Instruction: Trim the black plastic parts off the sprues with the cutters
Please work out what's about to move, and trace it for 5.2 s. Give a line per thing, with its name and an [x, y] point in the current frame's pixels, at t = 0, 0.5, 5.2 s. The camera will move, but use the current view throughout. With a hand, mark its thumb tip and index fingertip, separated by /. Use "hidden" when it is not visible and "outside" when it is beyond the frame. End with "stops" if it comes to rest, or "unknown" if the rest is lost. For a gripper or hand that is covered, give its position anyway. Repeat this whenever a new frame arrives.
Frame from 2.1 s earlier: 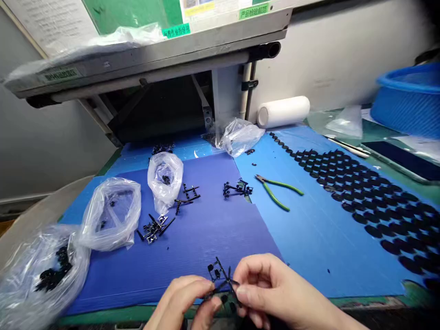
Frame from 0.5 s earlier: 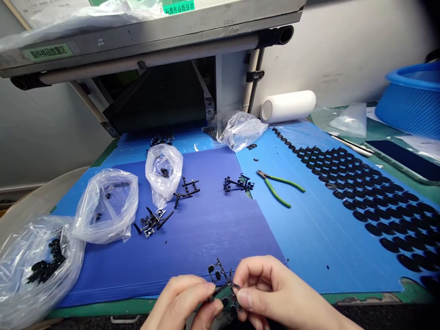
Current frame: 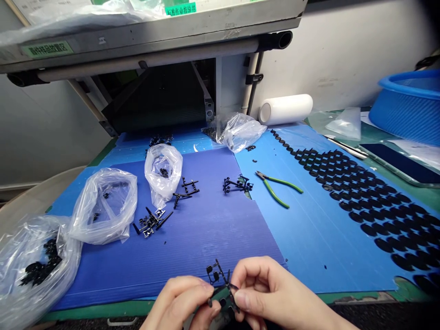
black plastic sprue: [223, 285] [200, 274] hidden
right hand: [231, 303]/[235, 299] [268, 198]/[276, 179] unknown

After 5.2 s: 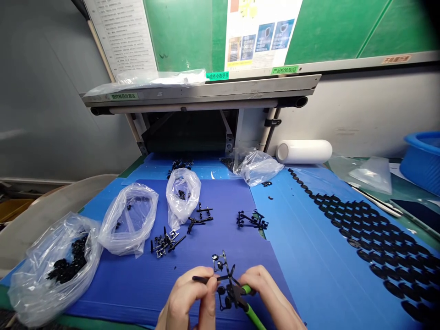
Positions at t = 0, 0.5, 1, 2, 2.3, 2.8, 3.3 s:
green-handled cutters: hidden hidden [248, 297] [196, 191] [200, 192] [179, 220] [185, 251]
black plastic sprue: hidden hidden [225, 273] [180, 175] [154, 180] [58, 174] hidden

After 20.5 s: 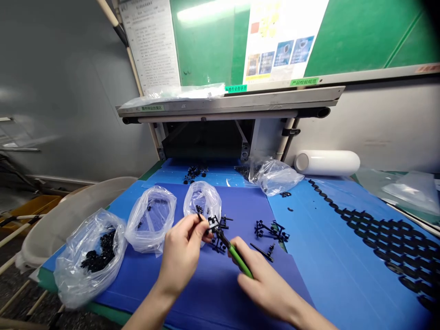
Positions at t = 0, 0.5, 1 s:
green-handled cutters: [236, 256] [215, 209] [247, 229]
black plastic sprue: [217, 230] [200, 192] [213, 240]
left hand: [206, 222]/[211, 231] [200, 189]/[201, 187] [203, 240]/[207, 241]
right hand: [247, 275]/[232, 265] [212, 217]/[212, 213] [244, 238]/[242, 237]

